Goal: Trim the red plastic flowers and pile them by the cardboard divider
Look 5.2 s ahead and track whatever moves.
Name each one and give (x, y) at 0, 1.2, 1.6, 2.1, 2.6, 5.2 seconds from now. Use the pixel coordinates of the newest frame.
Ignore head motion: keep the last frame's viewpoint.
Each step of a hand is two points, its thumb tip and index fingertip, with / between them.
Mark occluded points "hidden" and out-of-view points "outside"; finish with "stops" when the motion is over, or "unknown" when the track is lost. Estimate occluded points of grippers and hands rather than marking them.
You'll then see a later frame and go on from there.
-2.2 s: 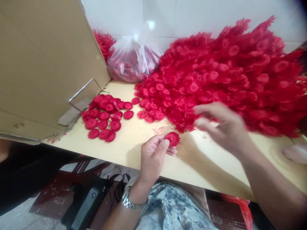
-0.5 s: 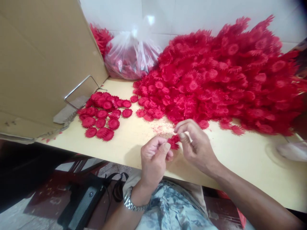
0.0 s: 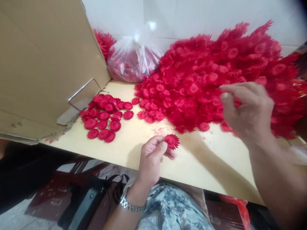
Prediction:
red plastic flower stack: (172, 141) (167, 154) (169, 146) (170, 148) (174, 150) (170, 144)
left hand: (168, 141)/(169, 143) (166, 139)/(165, 155) (172, 147)/(173, 152) (168, 147)/(170, 155) (174, 149)/(174, 159) (173, 142)/(175, 140)
right hand: (220, 100)/(211, 97) (169, 149)/(170, 149) (173, 143)/(172, 148) (173, 143)/(174, 149) (175, 144)/(177, 150) (258, 153)/(248, 137)

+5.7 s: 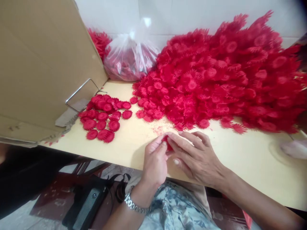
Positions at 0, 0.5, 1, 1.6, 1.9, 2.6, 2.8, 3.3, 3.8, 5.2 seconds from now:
red plastic flower stack: (167, 142) (164, 139) (166, 142) (167, 139) (165, 139) (170, 140) (171, 138) (171, 146) (171, 138) (163, 134)
left hand: (169, 141)/(171, 134) (164, 142)/(165, 131) (164, 140)/(164, 139) (170, 143)/(167, 141) (168, 140)/(165, 144) (171, 141)/(167, 147) (171, 140)/(166, 148) (171, 143)/(166, 151) (168, 135)/(168, 138) (164, 135)/(164, 140)
right hand: (177, 156)/(169, 143) (173, 158)/(162, 146) (167, 146)/(169, 143) (168, 138)/(173, 149) (168, 138)/(170, 145) (173, 135)/(173, 141) (175, 134)/(175, 139) (213, 99)/(210, 105) (185, 109)/(186, 114) (165, 133)/(166, 138)

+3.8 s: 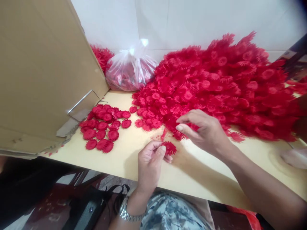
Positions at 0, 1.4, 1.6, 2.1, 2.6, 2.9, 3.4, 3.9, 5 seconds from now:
red plastic flower stack: (168, 148) (161, 144) (161, 144) (163, 148) (163, 146) (161, 145) (162, 150) (160, 153) (158, 150)
left hand: (165, 146)/(166, 148) (162, 146)/(161, 150) (162, 148)/(162, 153) (164, 149)/(162, 153) (163, 149)/(162, 156) (159, 149)/(159, 150) (162, 148)/(162, 152) (155, 145)/(156, 158) (153, 149)/(154, 155)
right hand: (181, 120)/(182, 124) (163, 144)/(164, 149) (165, 143)/(162, 138) (164, 147)/(166, 150) (165, 145)/(165, 150) (162, 148)/(159, 141) (161, 149)/(165, 157) (163, 145)/(163, 146) (175, 131)/(176, 137)

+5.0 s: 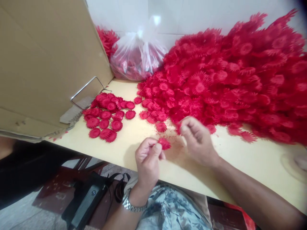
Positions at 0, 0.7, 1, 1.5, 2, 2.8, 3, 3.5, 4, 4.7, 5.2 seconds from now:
red plastic flower stack: (164, 144) (162, 142) (165, 139) (163, 143) (166, 145) (157, 143) (159, 142) (164, 140) (168, 139) (167, 141) (164, 140)
left hand: (159, 143)/(159, 149) (167, 143)/(163, 143) (167, 142)/(167, 144) (161, 140)/(161, 148) (165, 144)/(166, 150) (155, 144)/(154, 148) (156, 142)/(155, 143) (161, 140)/(162, 140) (164, 142)/(165, 140) (167, 141)/(166, 147) (161, 136)/(157, 139)
right hand: (184, 125)/(184, 132) (164, 141)/(167, 146) (167, 138)/(169, 147) (165, 142)/(164, 146) (167, 143)/(169, 146) (186, 120)/(188, 123) (181, 125)/(181, 127) (171, 132)/(168, 129) (167, 138)/(170, 144) (167, 139)/(168, 144) (181, 113)/(179, 118)

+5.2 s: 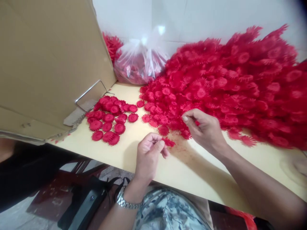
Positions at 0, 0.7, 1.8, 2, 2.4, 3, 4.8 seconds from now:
red plastic flower stack: (168, 142) (164, 127) hidden hidden hidden hidden hidden
left hand: (165, 139)/(161, 141) (160, 134)/(163, 125) (103, 135)/(108, 132) (112, 139)/(115, 134) (115, 142)/(117, 135) (122, 124)/(129, 143) unknown
right hand: (185, 117)/(183, 122) (172, 123)/(164, 118) (166, 115)/(164, 116) (149, 117)/(151, 119) (130, 121)/(135, 124) (149, 141)/(142, 139) (160, 128)/(154, 107)

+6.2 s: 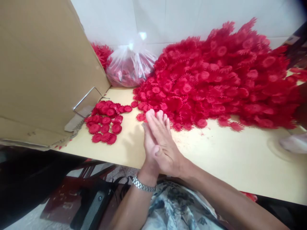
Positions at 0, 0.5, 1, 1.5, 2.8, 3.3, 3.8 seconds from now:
red plastic flower stack: hidden (165, 135) (166, 139) (165, 141) (164, 140) (166, 142) (167, 141)
left hand: (144, 126)/(157, 110) (161, 129)/(164, 123) (170, 142)/(170, 130) (170, 140)/(171, 133) (168, 138)/(166, 137) stops
right hand: (151, 141)/(147, 111) (171, 117)/(165, 106) (172, 135)/(170, 138) (172, 137)/(171, 143) (172, 136)/(174, 147) (172, 136)/(172, 140) (172, 139)/(176, 141)

